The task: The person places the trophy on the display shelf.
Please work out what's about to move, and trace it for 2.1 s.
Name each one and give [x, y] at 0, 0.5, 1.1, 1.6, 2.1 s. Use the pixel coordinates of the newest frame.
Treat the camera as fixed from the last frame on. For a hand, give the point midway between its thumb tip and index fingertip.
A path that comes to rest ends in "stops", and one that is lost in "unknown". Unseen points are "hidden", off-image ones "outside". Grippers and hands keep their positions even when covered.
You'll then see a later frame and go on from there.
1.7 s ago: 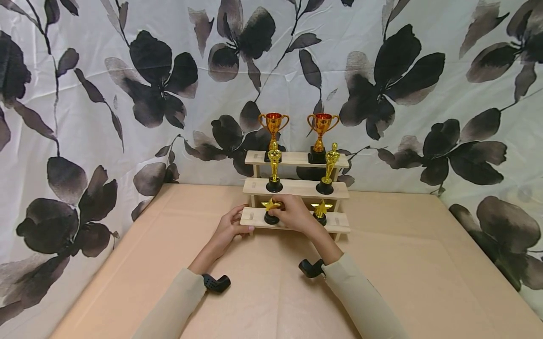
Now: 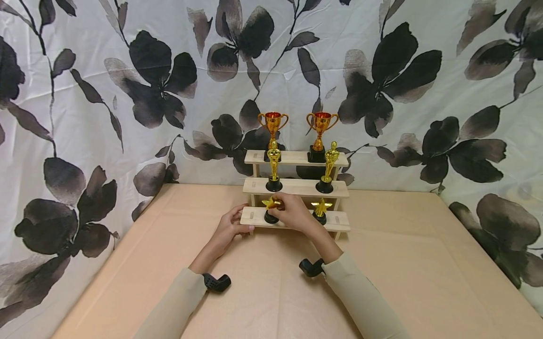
right hand: [275, 207] [276, 201] [282, 195] [286, 194] unknown

